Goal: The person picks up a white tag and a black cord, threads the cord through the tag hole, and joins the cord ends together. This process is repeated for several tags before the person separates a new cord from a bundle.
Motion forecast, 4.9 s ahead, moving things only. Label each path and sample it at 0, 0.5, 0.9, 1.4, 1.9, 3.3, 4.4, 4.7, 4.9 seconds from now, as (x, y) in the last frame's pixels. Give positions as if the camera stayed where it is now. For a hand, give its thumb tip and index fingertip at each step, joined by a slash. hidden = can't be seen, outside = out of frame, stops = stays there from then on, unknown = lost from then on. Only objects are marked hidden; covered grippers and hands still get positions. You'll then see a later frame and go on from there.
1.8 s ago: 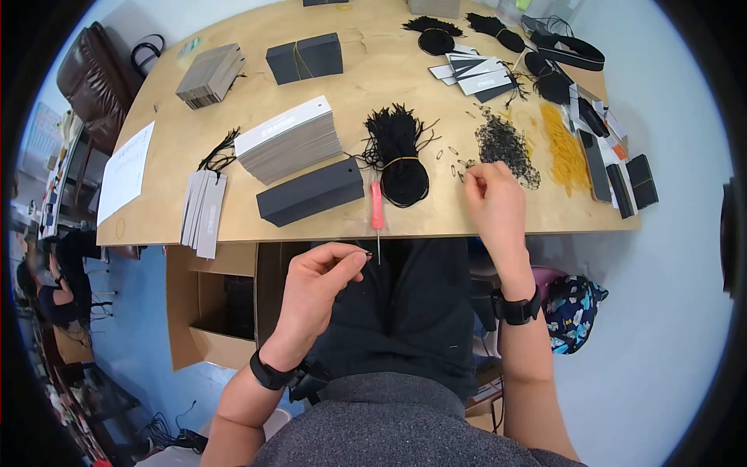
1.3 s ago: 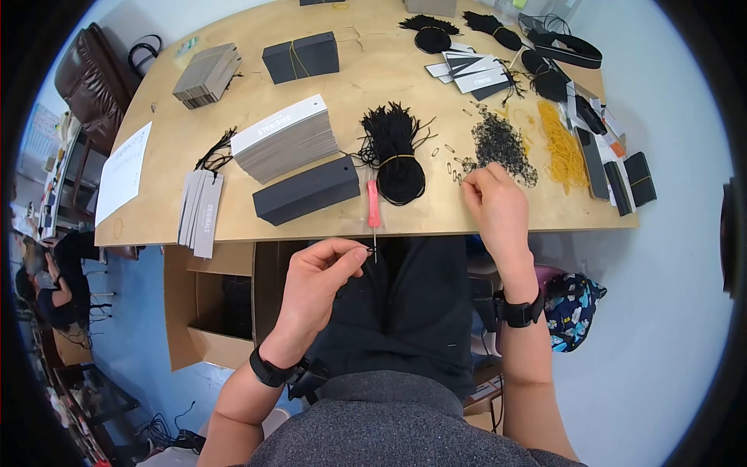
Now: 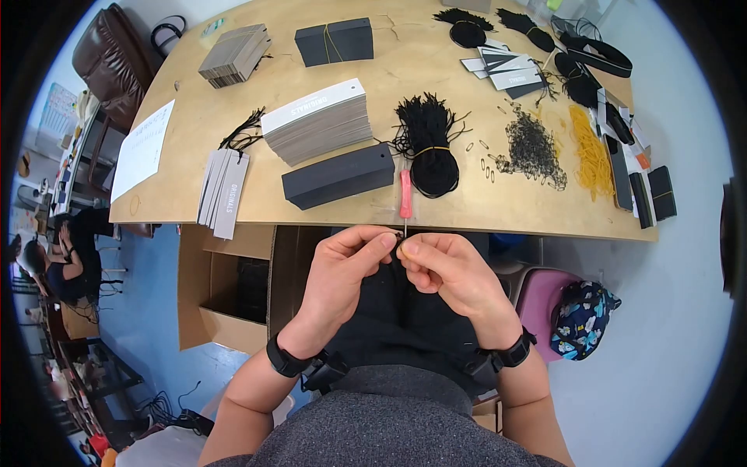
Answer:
single black cord: (398, 239) (401, 240) (392, 253) (407, 263) (402, 269) (401, 259) (392, 273) (390, 278) (413, 260)
left hand: (386, 238)/(393, 231) (387, 241)/(395, 237) (379, 255)/(389, 248) (393, 266)/(400, 256) (394, 267)/(403, 262) (392, 263)/(397, 252) (357, 273)/(360, 267) (377, 278)/(380, 272) (344, 201)/(346, 188)
right hand: (409, 241)/(404, 259) (415, 245)/(420, 235) (423, 241)/(429, 238) (413, 270)/(418, 265) (417, 267)/(410, 254) (408, 262)/(417, 257) (468, 257)/(475, 249) (393, 294)/(385, 255) (421, 268)/(423, 268)

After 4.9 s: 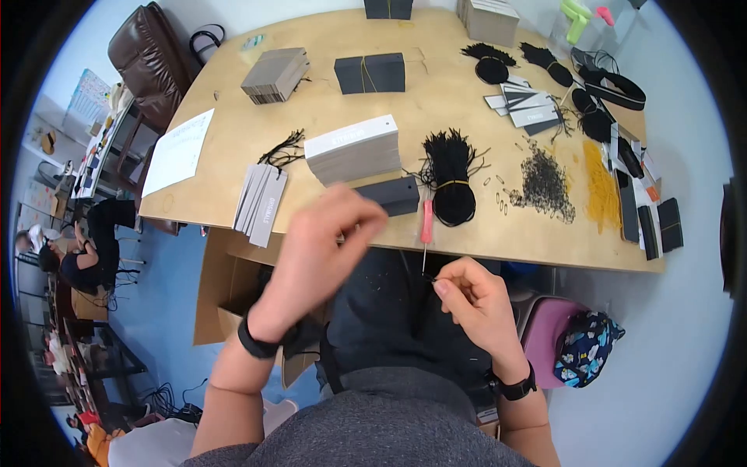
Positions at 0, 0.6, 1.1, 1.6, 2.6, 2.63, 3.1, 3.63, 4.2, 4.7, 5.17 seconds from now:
white paper tag: (351, 134) (378, 163) (386, 189) (398, 234) (411, 276) (410, 276) (412, 276) (415, 278) (415, 277) (416, 263) (418, 262)
single black cord: (430, 279) (450, 288) (447, 291) (456, 292) (427, 294) (426, 294) (424, 292) (422, 291) (421, 291) (428, 278) (424, 275)
left hand: (376, 225)/(379, 215) (375, 171)/(374, 145) (386, 199)/(388, 175) (394, 244)/(397, 214) (412, 286)/(418, 276) (411, 285)/(417, 275) (412, 283)/(421, 279) (414, 288)/(425, 286) (414, 288)/(426, 284) (418, 272)/(425, 269) (413, 270)/(424, 263)
right hand: (436, 286)/(437, 287) (456, 290)/(459, 290) (453, 295)/(455, 294) (460, 296)/(462, 294) (433, 299)/(437, 298) (432, 299)/(436, 298) (431, 299)/(436, 298) (432, 297)/(437, 298) (431, 298)/(436, 299) (434, 283)/(442, 283) (428, 281)/(435, 281)

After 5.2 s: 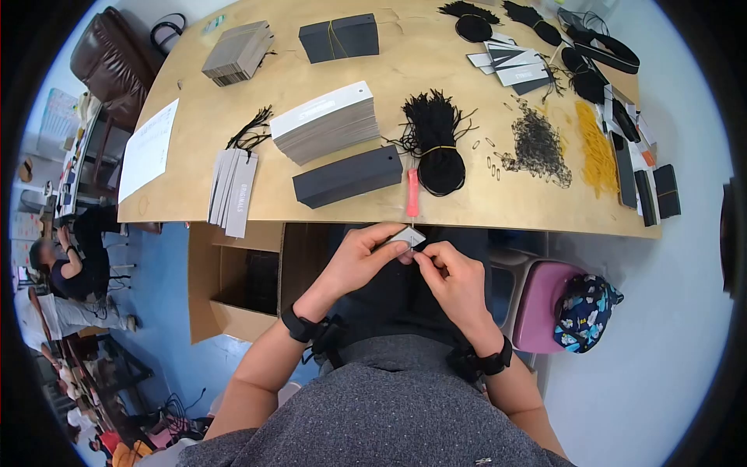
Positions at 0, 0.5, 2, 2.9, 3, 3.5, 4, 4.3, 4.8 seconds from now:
white paper tag: (406, 237) (400, 253) (375, 276) (356, 327) (299, 301) (244, 171) (240, 187) stops
single black cord: (414, 251) (416, 264) (389, 290) (434, 306) (422, 289) hidden hidden hidden hidden
left hand: (402, 247)/(413, 238) (401, 261)/(411, 249) (376, 288)/(388, 277) (341, 332)/(366, 314) (285, 303)/(302, 266) (230, 189)/(235, 151) (209, 181)/(199, 141) (205, 151)/(204, 111) (225, 104)/(231, 70)
right hand: (419, 258)/(427, 257) (419, 270)/(419, 278) (406, 297)/(412, 296) (449, 279)/(449, 287) (440, 278)/(426, 278) (479, 281)/(466, 273) (517, 73)/(515, 65) (484, 39)/(477, 16) (477, 20)/(477, 13)

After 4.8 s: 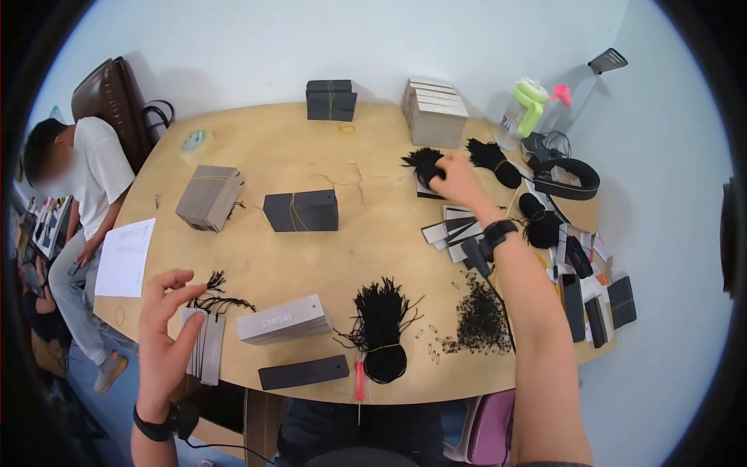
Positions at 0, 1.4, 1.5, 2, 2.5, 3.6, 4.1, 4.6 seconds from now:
tousled bundle of black cords: (382, 333) (382, 333) (382, 333) (382, 333) (382, 333) (382, 333) (381, 332) (413, 299)
thick bundle of black cords: (427, 167) (387, 326) (393, 330) (400, 358) (385, 358) (328, 243) (328, 261) (340, 269)
yellow rubber band: hidden (383, 316) (388, 329) (398, 352) (382, 363) hidden (415, 310) hidden
yellow rubber band: (383, 346) (383, 346) (383, 346) (383, 346) (383, 346) (383, 346) (380, 347) (415, 324)
left hand: (199, 322)/(201, 292) (392, 337)/(397, 308) (396, 352)/(403, 320) (397, 367)/(417, 335) (406, 373)/(409, 352) (355, 223)/(360, 218) (343, 239)/(351, 240) (371, 246)/(378, 239)
right hand: (437, 181)/(438, 171) (422, 315)/(402, 277) (425, 322)/(407, 278) (435, 364)/(404, 310) (426, 366)/(421, 308) (439, 329)/(440, 315) (403, 380)/(395, 366) (436, 316)/(430, 300)

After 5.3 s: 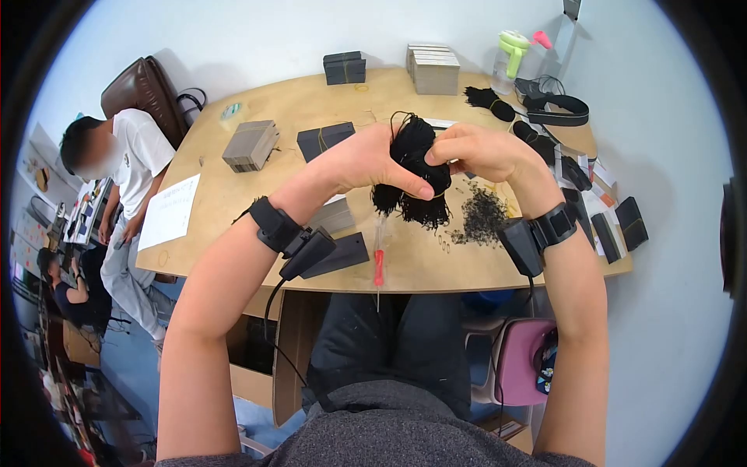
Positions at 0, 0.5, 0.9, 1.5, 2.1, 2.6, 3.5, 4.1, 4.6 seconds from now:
tousled bundle of black cords: (427, 191) (406, 180) (401, 174) (414, 169) (417, 190) (413, 189) (398, 151) (350, 130) (394, 146)
thick bundle of black cords: (404, 158) (388, 167) (382, 160) (390, 161) (388, 186) (393, 187) (382, 145) (338, 124) (383, 142)
yellow rubber band: (411, 191) (405, 184) (406, 205) (463, 195) (513, 188) stops
loose black cord strands: hidden hidden hidden hidden hidden (428, 247) (406, 210) (422, 216) (436, 188)
left hand: (428, 198)/(428, 158) (405, 156)/(410, 146) (397, 125)/(401, 129) (411, 136)/(412, 132) (409, 193)/(416, 182) (408, 183)/(418, 182) (387, 125)/(397, 120) (346, 97)/(363, 91) (401, 130)/(415, 114)
right hand: (428, 155)/(442, 168) (432, 182)/(437, 169) (427, 221)/(429, 214) (479, 185)/(462, 169) (424, 202)/(413, 158) (424, 218)/(419, 122) (403, 227)/(404, 210) (492, 224)/(484, 230) (455, 116)/(463, 135)

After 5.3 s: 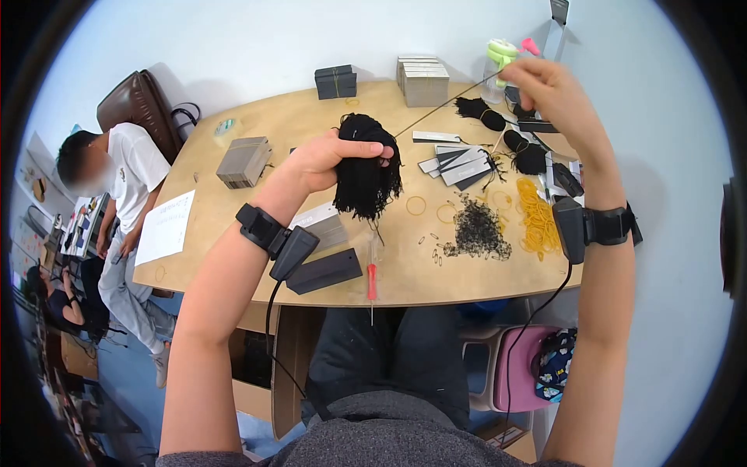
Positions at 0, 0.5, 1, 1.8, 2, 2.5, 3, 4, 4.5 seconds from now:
tousled bundle of black cords: (373, 169) (374, 168) (391, 141) (346, 135) (352, 158) (357, 186) (386, 170) (392, 181) (396, 192)
thick bundle of black cords: (363, 166) (364, 163) (379, 135) (332, 133) (340, 156) (346, 184) (379, 165) (381, 176) (392, 187)
loose black cord strands: (446, 104) (385, 216) (400, 201) (437, 187) (437, 187) hidden hidden hidden hidden
left hand: (382, 150)/(387, 142) (378, 146)/(387, 136) (385, 112)/(398, 101) (349, 98)/(364, 109) (371, 132)/(379, 141) (378, 172)/(377, 178) (376, 200)/(382, 195) (393, 196)/(400, 180) (417, 214)/(420, 182)
right hand: (505, 75)/(501, 84) (536, 62)/(526, 62) (387, 199)/(389, 191) (442, 162)/(426, 88) (380, 184)/(360, 68) (372, 203)/(350, 162) (397, 168)/(387, 147) (398, 174)/(387, 124) (387, 163)/(378, 127)

